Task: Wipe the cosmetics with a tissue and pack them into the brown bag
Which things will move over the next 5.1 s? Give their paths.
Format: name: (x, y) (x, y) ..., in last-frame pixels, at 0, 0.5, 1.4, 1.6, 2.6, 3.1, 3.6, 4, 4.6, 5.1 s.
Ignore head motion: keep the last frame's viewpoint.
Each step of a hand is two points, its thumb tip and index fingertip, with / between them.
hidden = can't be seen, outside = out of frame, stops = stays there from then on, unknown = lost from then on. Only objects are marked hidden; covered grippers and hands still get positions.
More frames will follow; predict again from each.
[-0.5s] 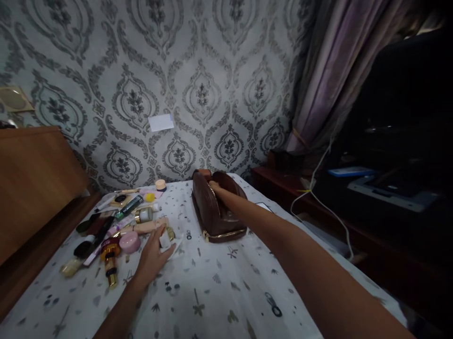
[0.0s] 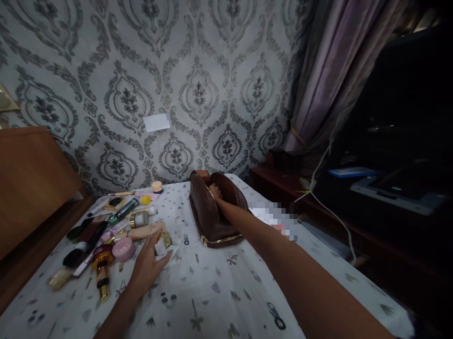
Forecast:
frosted glass jar with gold lid: (166, 241) (164, 241) (171, 246) (172, 254) (169, 258) (173, 260) (168, 261) (171, 255) (171, 250) (165, 265)
white tissue: (163, 250) (163, 252) (167, 260) (156, 249) (150, 249) (163, 255) (149, 254) (155, 251) (158, 255) (150, 247)
left hand: (168, 249)/(162, 230) (169, 249)/(162, 231) (173, 256)/(170, 238) (160, 245)/(162, 237) (157, 243)/(162, 240) (169, 256)/(170, 239) (157, 240)/(163, 245) (153, 245)/(162, 240) (166, 255)/(167, 236) (157, 245)/(158, 255)

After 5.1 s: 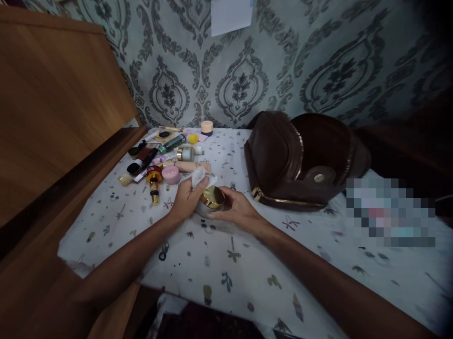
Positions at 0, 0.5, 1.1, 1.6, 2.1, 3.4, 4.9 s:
frosted glass jar with gold lid: (211, 200) (208, 205) (217, 193) (214, 191) (209, 197) (221, 190) (220, 189)
white tissue: (199, 178) (203, 177) (216, 184) (210, 183) (202, 185) (217, 185) (203, 182)
left hand: (207, 178)/(206, 188) (204, 176)/(211, 181) (214, 189)/(222, 177) (211, 184)/(217, 183) (204, 176)/(199, 191) (214, 190)/(225, 179) (206, 183)/(210, 172)
right hand: (207, 216)/(207, 193) (207, 216)/(205, 193) (217, 194)/(216, 188) (215, 195)/(215, 181) (216, 206)/(209, 183) (222, 187)/(225, 182) (227, 184)/(222, 186)

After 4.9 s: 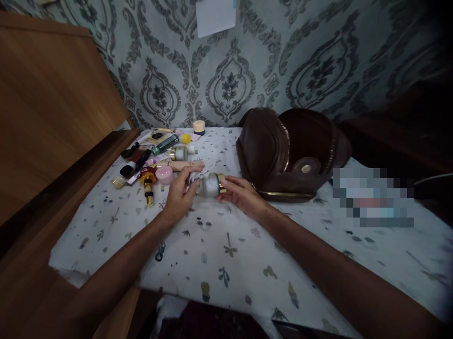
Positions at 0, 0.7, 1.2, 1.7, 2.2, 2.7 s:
frosted glass jar with gold lid: (213, 186) (213, 184) (211, 183) (210, 180) (211, 183) (214, 174)
white tissue: (196, 180) (195, 185) (196, 187) (196, 190) (182, 179) hidden
left hand: (199, 180)/(202, 169) (199, 178)/(198, 176) (205, 178)/(209, 183) (211, 183)/(208, 190) (187, 177)/(186, 182) (191, 182)/(189, 183)
right hand: (220, 180)/(216, 183) (220, 182)/(215, 179) (217, 187)/(213, 175) (213, 192)/(216, 169) (212, 193)/(214, 173) (220, 181)/(224, 154)

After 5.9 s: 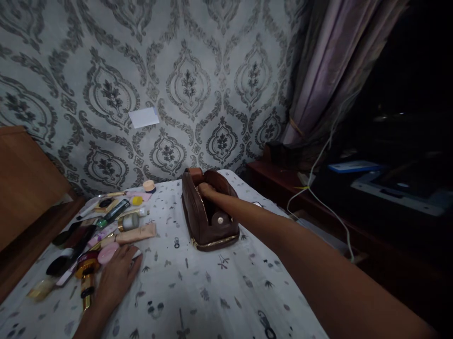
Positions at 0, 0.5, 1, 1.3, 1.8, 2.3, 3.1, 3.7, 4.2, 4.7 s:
frosted glass jar with gold lid: (129, 222) (129, 222) (129, 222) (129, 222) (129, 222) (129, 219) (160, 259) (161, 273) (154, 284) (156, 275)
white tissue: (136, 254) (137, 253) (136, 253) (135, 253) hidden hidden hidden (148, 283) (144, 271) (141, 260)
left hand: (139, 255)/(139, 254) (140, 255)/(138, 254) (139, 255)/(138, 255) (138, 254)/(138, 256) (123, 235)/(128, 230) (136, 218)/(125, 216) (159, 277)/(158, 253) (154, 283)/(158, 263) (154, 254)/(155, 255) (141, 263)/(149, 249)

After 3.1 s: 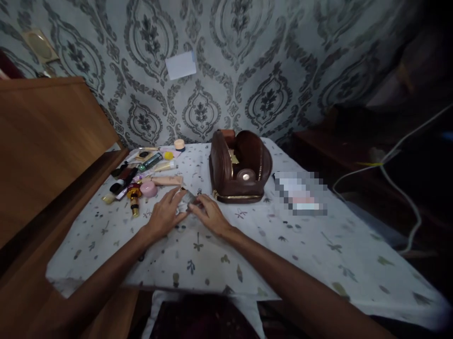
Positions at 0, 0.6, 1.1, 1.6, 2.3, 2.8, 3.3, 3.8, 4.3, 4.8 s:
frosted glass jar with gold lid: (187, 199) (186, 208) (180, 213) (182, 208) (186, 207) (188, 207) (185, 208) (187, 207) (184, 212) (185, 213)
white tissue: hidden (177, 209) (175, 202) (172, 195) (178, 204) (177, 209) (172, 210) (173, 220) (174, 212) (173, 209)
left hand: (185, 209)/(186, 193) (181, 209)/(185, 199) (182, 193)/(183, 195) (173, 195)/(179, 189) (181, 216)/(181, 196) (186, 215)/(181, 195) (181, 213)/(173, 215) (183, 219)/(179, 219) (179, 212)/(181, 202) (172, 202)/(178, 212)
right hand: (189, 205)/(192, 206) (183, 215)/(185, 200) (180, 221)/(180, 206) (183, 219)/(182, 199) (180, 217)/(184, 199) (180, 218)/(183, 198) (185, 219)/(184, 197) (184, 218)/(185, 196) (183, 223)/(176, 202) (182, 223)/(180, 200)

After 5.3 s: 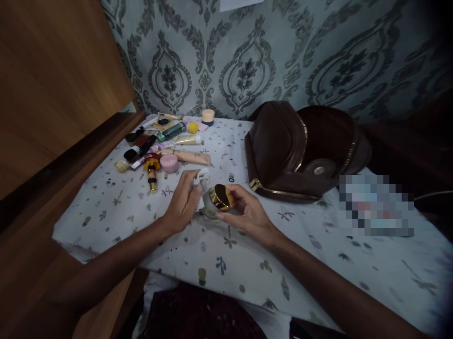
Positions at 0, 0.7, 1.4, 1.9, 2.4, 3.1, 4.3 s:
frosted glass jar with gold lid: (217, 200) (220, 202) (222, 198) (230, 191) (227, 192) (218, 199) (228, 183)
white tissue: (202, 179) (212, 204) (213, 185) (230, 200) (224, 195) (216, 185) (208, 195)
left hand: (202, 186)/(208, 175) (224, 228)/(222, 179) (213, 193)/(221, 175) (213, 219)/(239, 205) (224, 196)/(228, 186) (218, 177)/(213, 188) (217, 178)/(217, 183)
right hand: (214, 214)/(219, 193) (221, 206)/(220, 187) (227, 198)/(223, 184) (234, 190)/(226, 177) (230, 200)/(226, 181) (228, 208)/(223, 185) (235, 197)/(234, 179)

